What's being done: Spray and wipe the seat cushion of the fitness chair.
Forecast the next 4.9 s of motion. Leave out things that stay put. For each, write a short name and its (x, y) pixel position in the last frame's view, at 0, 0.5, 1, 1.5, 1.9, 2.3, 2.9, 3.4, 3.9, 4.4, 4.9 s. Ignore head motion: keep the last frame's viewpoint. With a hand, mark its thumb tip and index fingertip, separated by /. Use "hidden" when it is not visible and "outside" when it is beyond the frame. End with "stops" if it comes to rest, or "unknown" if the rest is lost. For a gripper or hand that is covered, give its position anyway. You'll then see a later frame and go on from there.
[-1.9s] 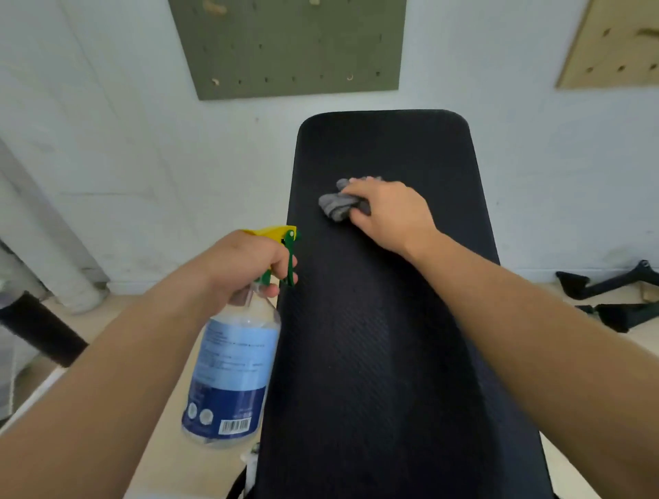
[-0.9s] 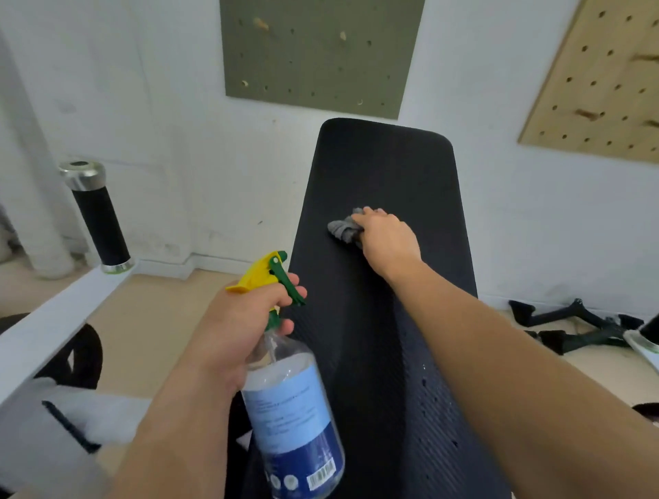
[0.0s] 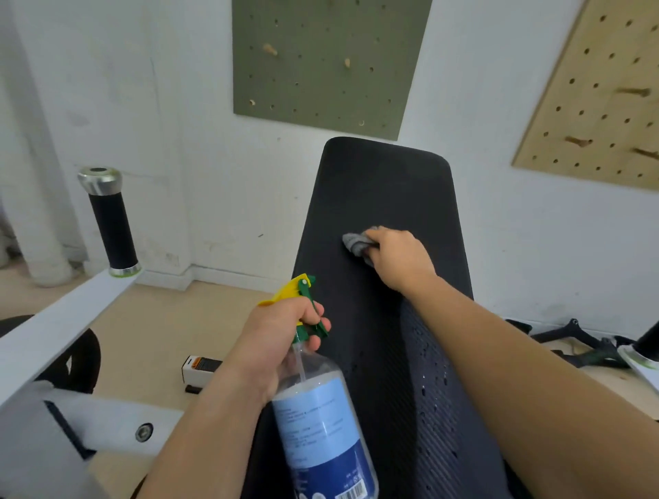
clear spray bottle with blue label and yellow trigger head: (312, 401) (301, 414) (289, 400) (354, 436) (384, 375) (340, 388) (344, 398) outside outside outside outside
gray cleaning cloth: (360, 244) (332, 313) (312, 320) (461, 305) (525, 304) (492, 283) (402, 354) (426, 443) (570, 405) (429, 457) (438, 434)
left hand: (316, 319)/(326, 312) (311, 310)/(304, 310) (291, 318)/(299, 295) (374, 347)/(387, 330) (426, 318)/(424, 312) (378, 323)/(389, 322) (384, 331)/(399, 325) (400, 422)/(418, 402) outside outside outside
right hand: (370, 249)/(366, 245) (348, 317)/(327, 301) (322, 329)/(303, 311) (476, 318)/(475, 293) (530, 309)/(527, 292) (496, 287)/(491, 269) (428, 359)/(401, 339) (461, 477)/(433, 435) (584, 417)/(568, 383) (442, 486)/(424, 450) (459, 461)/(445, 427)

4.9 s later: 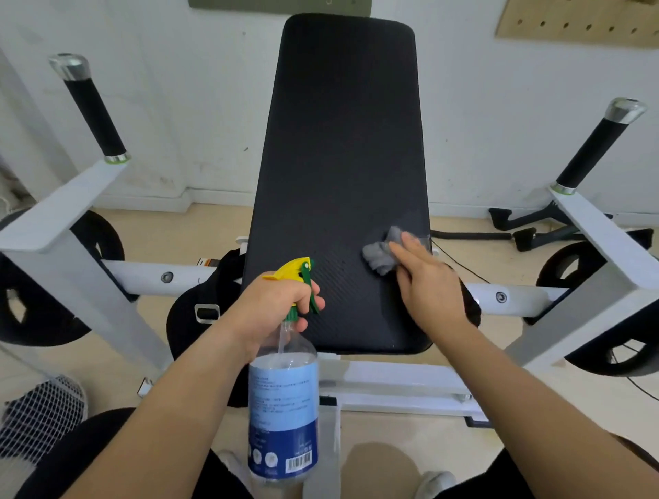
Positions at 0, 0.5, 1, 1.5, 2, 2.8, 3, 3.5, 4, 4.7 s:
clear spray bottle with blue label and yellow trigger head: (283, 381) (281, 399) (256, 388) (217, 368) (209, 357) (207, 348) (215, 368) (199, 345) (218, 346) (307, 342)
gray cleaning cloth: (384, 253) (405, 261) (375, 219) (297, 310) (299, 321) (289, 307) (347, 228) (261, 295) (340, 198) (372, 262)
left hand: (302, 310)/(319, 299) (306, 328)/(326, 316) (281, 314)/(291, 307) (232, 298)/(249, 281) (218, 288)/(233, 271) (220, 282)/(238, 267) (241, 294)/(252, 289) (206, 278)/(224, 263) (233, 283)/(250, 268) (326, 278)/(341, 271)
right hand: (399, 269)/(389, 247) (423, 275)/(414, 254) (394, 234)/(384, 208) (314, 323)/(298, 308) (327, 334)/(300, 315) (315, 311)/(288, 295) (369, 242)/(356, 215) (284, 309)/(264, 296) (359, 206)/(346, 187) (396, 280)/(372, 262)

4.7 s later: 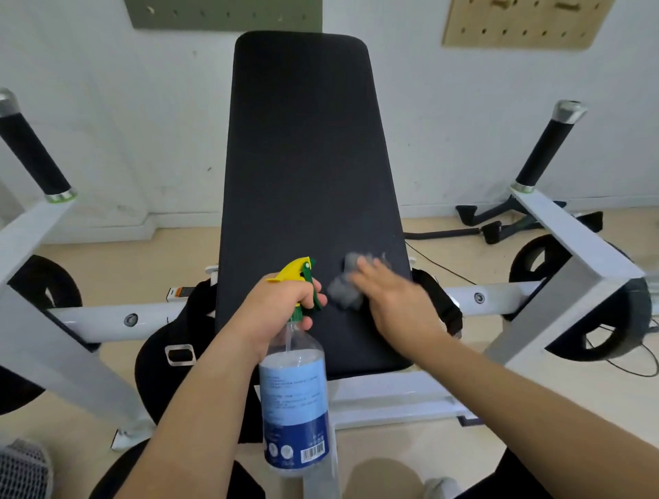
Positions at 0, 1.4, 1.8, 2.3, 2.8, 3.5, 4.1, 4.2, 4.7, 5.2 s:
clear spray bottle with blue label and yellow trigger head: (292, 376) (281, 374) (212, 345) (142, 334) (183, 387) (173, 180) (123, 57) (123, 54) (140, 61) (134, 79)
gray cleaning cloth: (351, 280) (377, 251) (309, 259) (247, 345) (307, 323) (271, 83) (262, 21) (258, 19) outside (243, 77)
left hand: (305, 304)/(320, 294) (283, 296)/(299, 279) (220, 266)/(240, 253) (159, 251)/(182, 235) (203, 297)/(226, 281) (187, 124)/(208, 116) (151, 29)/(175, 33) (148, 30)/(172, 28) (161, 32)/(184, 44) (157, 57)/(173, 58)
right hand: (377, 295)/(351, 279) (394, 263)/(381, 246) (332, 255)/(305, 245) (271, 354)/(242, 347) (336, 349)/(309, 322) (280, 77)/(269, 77) outside/(263, 11) (260, 1)/(262, 10) outside (230, 101)/(232, 102)

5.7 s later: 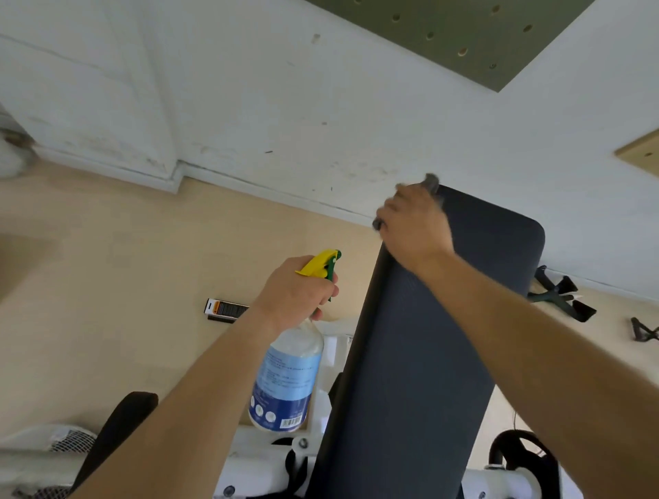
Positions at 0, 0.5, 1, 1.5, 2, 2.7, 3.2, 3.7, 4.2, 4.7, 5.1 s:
clear spray bottle with blue label and yellow trigger head: (291, 355) (308, 434) (299, 452) (286, 478) outside outside outside outside outside outside outside
gray cleaning cloth: (420, 192) (374, 266) (386, 308) (368, 356) (387, 305) (347, 346) (344, 406) (342, 459) (347, 448) (352, 430) outside
left hand: (325, 296)/(336, 289) (336, 366)/(347, 353) (324, 394)/(337, 381) (306, 417)/(322, 403) (300, 448)/(318, 436) outside outside outside outside outside outside
right hand: (390, 219)/(393, 226) (383, 271)/(368, 264) (401, 311)/(384, 310) (342, 404)/(336, 399) (364, 331)/(359, 331) (359, 346)/(353, 338) outside/(316, 492) (304, 489)/(308, 482) (314, 483)/(313, 476) (319, 466)/(324, 468) outside

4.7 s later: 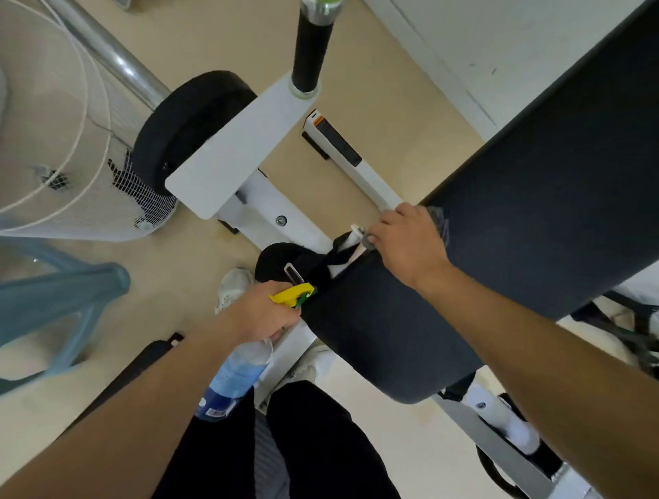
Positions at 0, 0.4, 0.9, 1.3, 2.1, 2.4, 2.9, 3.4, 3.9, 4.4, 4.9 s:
clear spray bottle with blue label and yellow trigger head: (244, 362) (205, 352) (221, 365) (223, 377) (289, 325) (316, 276) (515, 94) outside outside outside outside
gray cleaning cloth: (432, 223) (344, 307) (327, 305) (351, 258) (396, 207) (369, 233) outside outside outside outside outside
left hand: (294, 318)/(287, 316) (253, 306)/(264, 299) (267, 314)/(275, 307) (275, 323)/(276, 318) (330, 283)/(346, 276) (363, 234)/(375, 229) (615, 36)/(589, 56) outside outside outside outside
right hand: (378, 239)/(379, 245) (321, 340)/(323, 346) (292, 316)/(293, 314) (365, 250)/(364, 251) (416, 213)/(412, 211) (365, 254)/(360, 243) outside outside outside outside outside

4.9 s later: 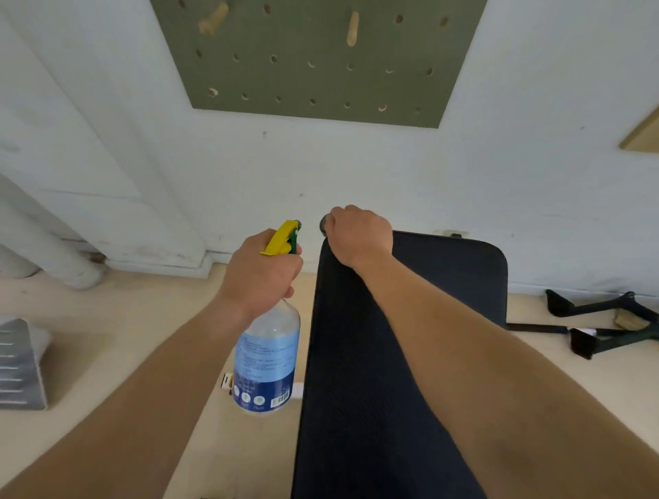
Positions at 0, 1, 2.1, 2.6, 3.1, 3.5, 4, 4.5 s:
clear spray bottle with blue label and yellow trigger head: (268, 331) (452, 405) (536, 415) (495, 428) (496, 459) (538, 456) (541, 480) (541, 489)
gray cleaning cloth: (325, 224) (526, 350) (526, 255) (492, 288) (493, 391) (561, 329) (505, 286) (508, 330)
left hand: (292, 269)/(301, 260) (475, 332)/(476, 331) (533, 331)/(525, 337) (494, 346)/(491, 343) (500, 374)/(495, 372) (547, 372)/(535, 372) (536, 379)/(538, 386) (526, 392)/(536, 400)
right hand: (338, 219)/(340, 226) (526, 317)/(520, 348) (541, 247)/(519, 235) (488, 306)/(495, 276) (488, 420)/(502, 383) (574, 341)/(571, 314) (511, 302)/(505, 277) (518, 340)/(509, 314)

